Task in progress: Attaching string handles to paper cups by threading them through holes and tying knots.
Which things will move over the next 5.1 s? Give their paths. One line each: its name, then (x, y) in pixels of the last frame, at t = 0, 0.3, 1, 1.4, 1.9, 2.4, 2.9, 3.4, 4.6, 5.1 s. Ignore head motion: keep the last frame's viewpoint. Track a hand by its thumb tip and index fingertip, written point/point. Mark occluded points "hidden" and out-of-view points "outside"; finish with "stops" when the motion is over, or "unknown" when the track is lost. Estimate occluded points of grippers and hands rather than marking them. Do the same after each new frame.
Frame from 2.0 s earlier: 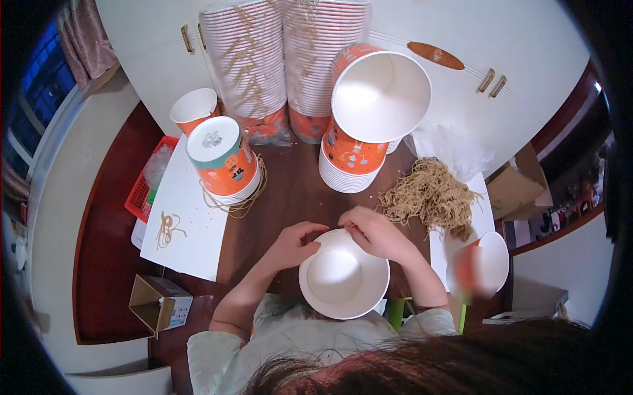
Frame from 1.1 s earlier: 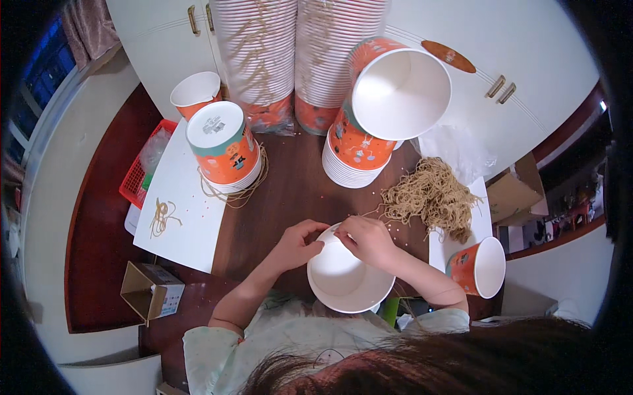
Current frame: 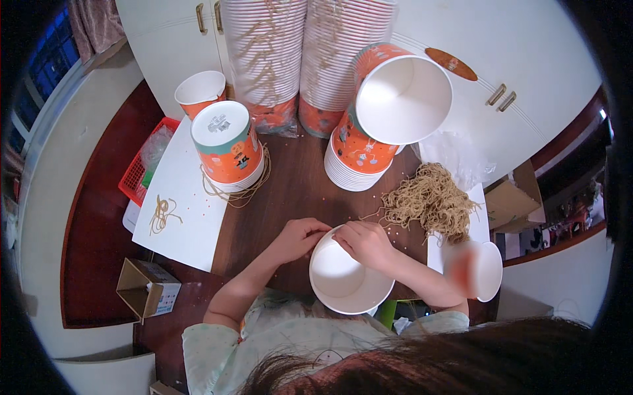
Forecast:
orange paper cup with white interior: (352, 271) (353, 272) (362, 273) (355, 265) (371, 255) (374, 258) (373, 259) (375, 256) (376, 248) (374, 250)
tan twine string: (332, 235) (331, 236) (328, 239) (321, 235) (322, 244) (340, 247) (347, 249) (352, 232) (329, 248) (328, 250)
left hand: (325, 234)/(330, 229) (327, 230)/(328, 228) (311, 230)/(315, 232) (273, 203)/(276, 203) (266, 195)/(269, 198) (327, 217)/(332, 202) (340, 226)/(345, 214) (343, 235)/(346, 237) (329, 242)/(329, 233) (332, 233)/(329, 223)
right hand: (341, 240)/(344, 236) (337, 242)/(340, 237) (348, 249)/(345, 237) (354, 256)/(354, 239) (364, 219)/(358, 207) (353, 243)/(345, 213) (350, 225)/(346, 221) (365, 215)/(361, 208) (335, 269)/(338, 258) (338, 248)/(340, 232)

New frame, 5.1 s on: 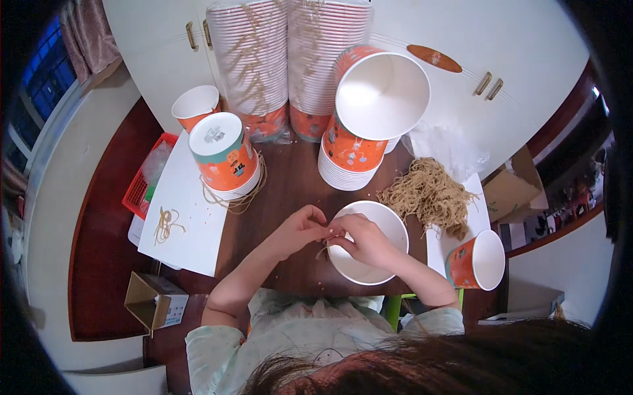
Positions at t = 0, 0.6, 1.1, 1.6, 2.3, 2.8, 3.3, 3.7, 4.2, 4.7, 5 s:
tan twine string: (324, 247) (331, 244) (333, 242) (332, 241) (332, 241) (329, 240) (332, 242) (326, 238) (325, 242) (320, 262) (321, 267)
left hand: (327, 231)/(324, 222) (320, 250)/(319, 242) (325, 242)/(330, 233) (326, 243)/(327, 230) (322, 238)/(319, 220) (321, 240)/(320, 221) (322, 240)/(322, 234) (311, 228)/(311, 227) (306, 234)/(307, 231) (302, 270)/(306, 265) (311, 277)/(313, 269)
right hand: (333, 244)/(334, 229) (339, 240)/(339, 224) (340, 241)/(341, 228) (339, 241)/(343, 230) (339, 247)/(338, 238) (337, 244)/(335, 239) (341, 242)/(340, 240) (343, 245)/(342, 242) (342, 259)/(343, 250) (291, 299)/(290, 293) (290, 303)/(288, 295)

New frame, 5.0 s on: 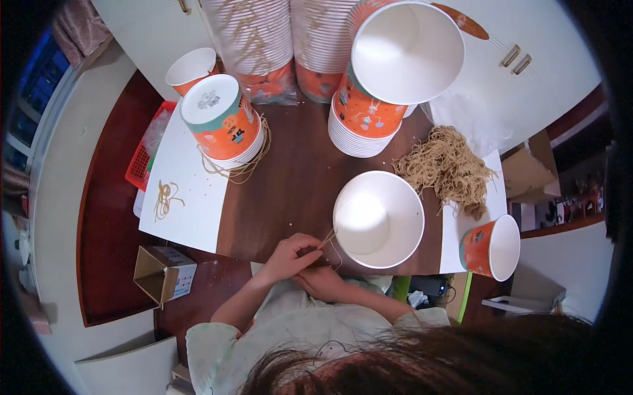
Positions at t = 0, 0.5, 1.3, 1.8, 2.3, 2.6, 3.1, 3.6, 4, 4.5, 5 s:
orange paper cup with white interior: (379, 219) (379, 219) (379, 219) (377, 211) (380, 198) (379, 205) stops
tan twine string: (328, 242) (326, 243) (323, 242) (381, 274) (421, 230) (405, 219) (390, 219) (349, 199) (355, 185) (347, 184) (339, 184)
left hand: (318, 254)/(320, 244) (325, 242)/(326, 239) (330, 213)/(324, 203) (378, 175)/(385, 165) (352, 234)/(350, 216) (361, 237)/(362, 218) (367, 236)/(366, 228) (333, 203)/(330, 196) (326, 182)/(327, 174) stops
right hand: (295, 280)/(293, 270) (302, 297)/(295, 292) (304, 297)/(295, 292) (451, 343)/(445, 344) (478, 239)/(465, 206) (438, 213)/(410, 181) (433, 217)/(415, 178) (357, 202)/(352, 186) (350, 190)/(347, 186) (347, 187)/(347, 184) (341, 186)/(342, 184)

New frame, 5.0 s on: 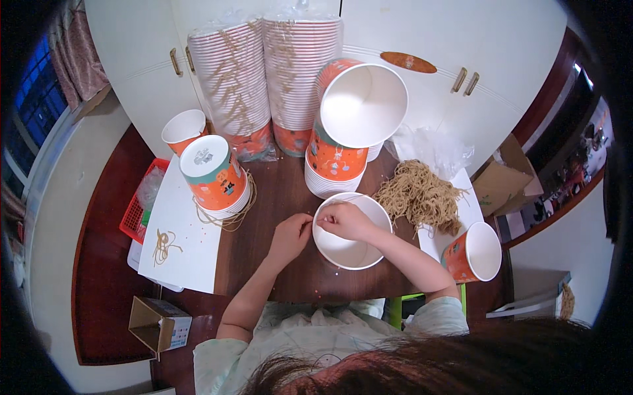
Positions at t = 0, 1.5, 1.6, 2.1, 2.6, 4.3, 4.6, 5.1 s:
orange paper cup with white interior: (352, 232) (364, 223) stops
tan twine string: (318, 222) (354, 214) (356, 213) (357, 214) (347, 219) (336, 233) stops
left hand: (309, 224)/(310, 218) (333, 233)/(334, 231) (334, 232)/(335, 230) (329, 231)/(330, 228) (326, 235)/(324, 226) (323, 236)/(326, 229) stops
right hand: (320, 224)/(321, 223) (345, 229)/(336, 213) (345, 231)/(338, 218) (340, 229)/(341, 225) (337, 250)/(336, 241) (338, 239)/(339, 228) stops

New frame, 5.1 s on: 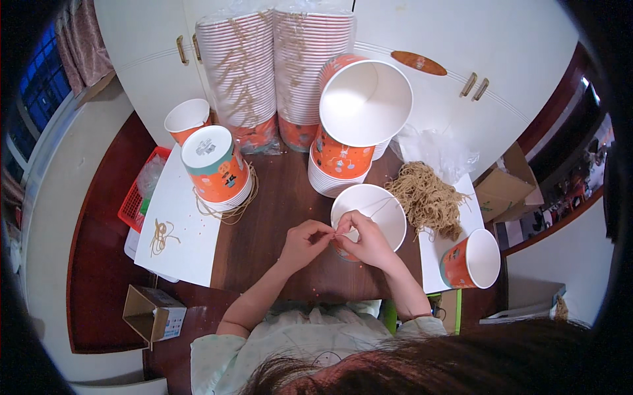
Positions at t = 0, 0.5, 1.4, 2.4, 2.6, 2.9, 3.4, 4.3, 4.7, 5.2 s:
orange paper cup with white interior: (368, 221) (366, 225) (366, 224) (365, 224) (365, 224) (359, 226) (354, 230) (352, 226) (348, 223) (286, 195)
tan twine string: (338, 230) (336, 232) (338, 232) (331, 236) (331, 236) (330, 240) (321, 257) (318, 264) (316, 265) (279, 261)
left hand: (329, 235)/(330, 229) (330, 238)/(329, 222) (332, 238)/(334, 232) (315, 224)/(313, 224) (316, 225)/(314, 225) (312, 229)/(311, 228) (317, 270)/(322, 270) (312, 237)/(313, 241) (311, 224)/(311, 234) (249, 218)/(241, 223)
right hand: (339, 237)/(343, 227) (340, 238)/(344, 229) (341, 234)/(343, 231) (345, 242)/(346, 238) (345, 244)/(346, 241) (342, 244)/(344, 241) (325, 283)/(323, 279) (325, 290)/(324, 290) (326, 292)/(326, 292) (303, 287)/(296, 280)

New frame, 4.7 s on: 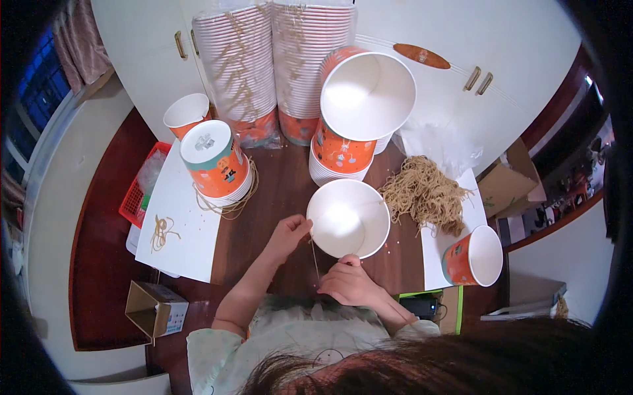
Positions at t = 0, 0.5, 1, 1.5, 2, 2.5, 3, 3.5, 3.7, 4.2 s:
orange paper cup with white interior: (348, 219) (284, 190) (187, 113) (211, 152) (211, 159) stops
tan twine string: (315, 262) (277, 258) (209, 206) (222, 211) (234, 210) stops
orange paper cup with white interior: (368, 95) (368, 95) (368, 95) (368, 95) (368, 95) (371, 96) (356, 114) (295, 199) (306, 200) (298, 214)
left hand: (311, 219)/(311, 229) (248, 214)/(240, 219) (172, 155)/(168, 153) (192, 186)/(187, 180) (202, 173)/(188, 156) (213, 175)/(204, 160) (228, 186)/(215, 166) (251, 199)/(248, 175) (251, 208)/(247, 183) (301, 226)/(299, 201)
right hand: (326, 288)/(326, 288) (303, 283)/(296, 277) (218, 199)/(210, 189) (236, 219)/(228, 206) (274, 202)/(268, 184) (357, 147)/(357, 127) (354, 182)/(350, 176) (325, 251)/(308, 248) (345, 244)/(335, 240) (327, 259)/(310, 254)

